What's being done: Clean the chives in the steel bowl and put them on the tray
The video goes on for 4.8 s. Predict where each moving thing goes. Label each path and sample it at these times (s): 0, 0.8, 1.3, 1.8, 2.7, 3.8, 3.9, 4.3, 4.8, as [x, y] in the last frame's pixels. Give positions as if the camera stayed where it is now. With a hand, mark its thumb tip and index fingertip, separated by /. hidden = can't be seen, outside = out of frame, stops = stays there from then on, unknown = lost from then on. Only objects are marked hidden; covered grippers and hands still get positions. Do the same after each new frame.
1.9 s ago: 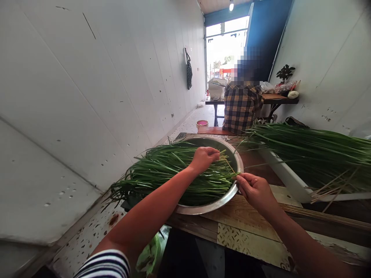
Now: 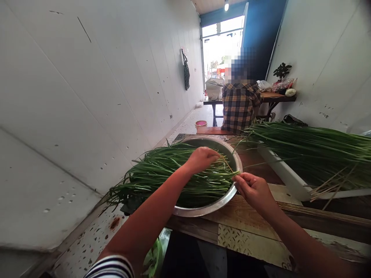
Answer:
bunch of chives on a bamboo skewer: [219, 177] [223, 170] [203, 173] [211, 193] [210, 187] [215, 190] stops
left hand: [223, 160]/[227, 161] [213, 184]/[222, 167] [161, 184]/[165, 174] [202, 190]/[209, 174] [203, 176]/[212, 155] [212, 165]/[212, 165] [214, 164]/[214, 166] [217, 156]/[220, 157] [218, 157]/[221, 155]
right hand: [234, 176]/[234, 185] [257, 167]/[251, 162] [242, 167]/[238, 170] [234, 182]/[228, 180] [236, 182]/[231, 180] [236, 169]/[240, 180] [235, 168]/[241, 182] [236, 172]/[237, 185] [236, 172]/[237, 184]

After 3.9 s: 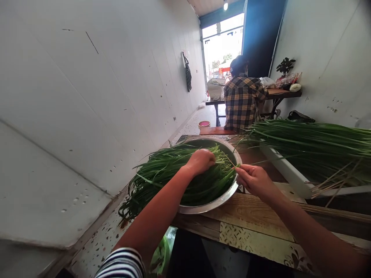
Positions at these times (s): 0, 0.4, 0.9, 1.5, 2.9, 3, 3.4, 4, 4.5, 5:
left hand: [215, 164]/[216, 165] [218, 156]/[221, 157] [219, 157]/[222, 155] [219, 157]/[222, 155] [220, 158]/[222, 156] [220, 158]/[222, 156] [229, 168]/[232, 169] [215, 163]/[216, 161] [218, 157]/[220, 157] [219, 157]/[221, 157]

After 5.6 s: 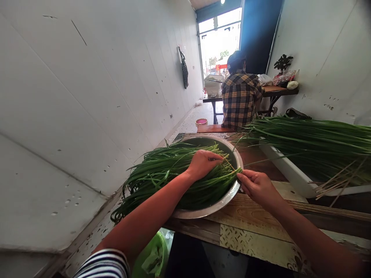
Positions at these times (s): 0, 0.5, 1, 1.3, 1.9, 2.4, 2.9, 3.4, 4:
left hand: [224, 164]/[227, 163] [217, 178]/[218, 180] [215, 174]/[217, 177] [219, 158]/[220, 160] [216, 159]/[220, 156] [216, 159]/[220, 156] [217, 159]/[220, 156] [215, 159]/[218, 159] [209, 164]/[208, 162]

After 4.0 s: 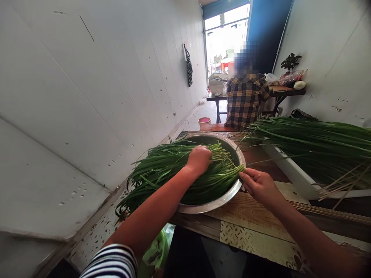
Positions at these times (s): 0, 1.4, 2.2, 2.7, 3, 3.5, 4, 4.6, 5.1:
left hand: [211, 162]/[210, 160] [220, 157]/[223, 155] [220, 158]/[224, 156] [222, 158]/[225, 156] [226, 162]/[230, 161] [208, 157]/[211, 157] [207, 158]/[207, 161] [218, 154]/[220, 156] [221, 156]/[222, 155]

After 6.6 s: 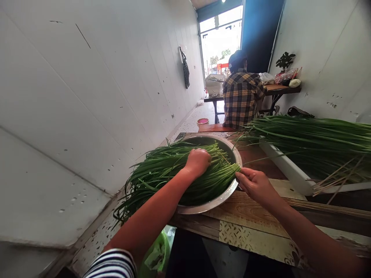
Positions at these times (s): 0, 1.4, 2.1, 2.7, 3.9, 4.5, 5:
left hand: [210, 163]/[210, 164] [216, 157]/[217, 155] [217, 160]/[220, 157] [215, 158]/[218, 158] [216, 157]/[220, 154] stops

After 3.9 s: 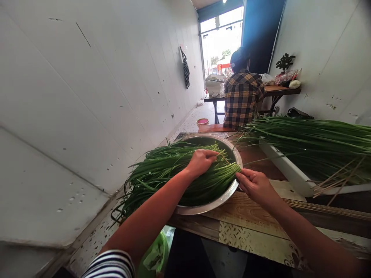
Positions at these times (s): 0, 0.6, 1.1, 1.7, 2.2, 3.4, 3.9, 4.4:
left hand: [216, 158]/[220, 154] [216, 158]/[220, 155] [216, 159]/[220, 155] [218, 163]/[223, 162] [210, 162]/[210, 162] [217, 157]/[219, 155] stops

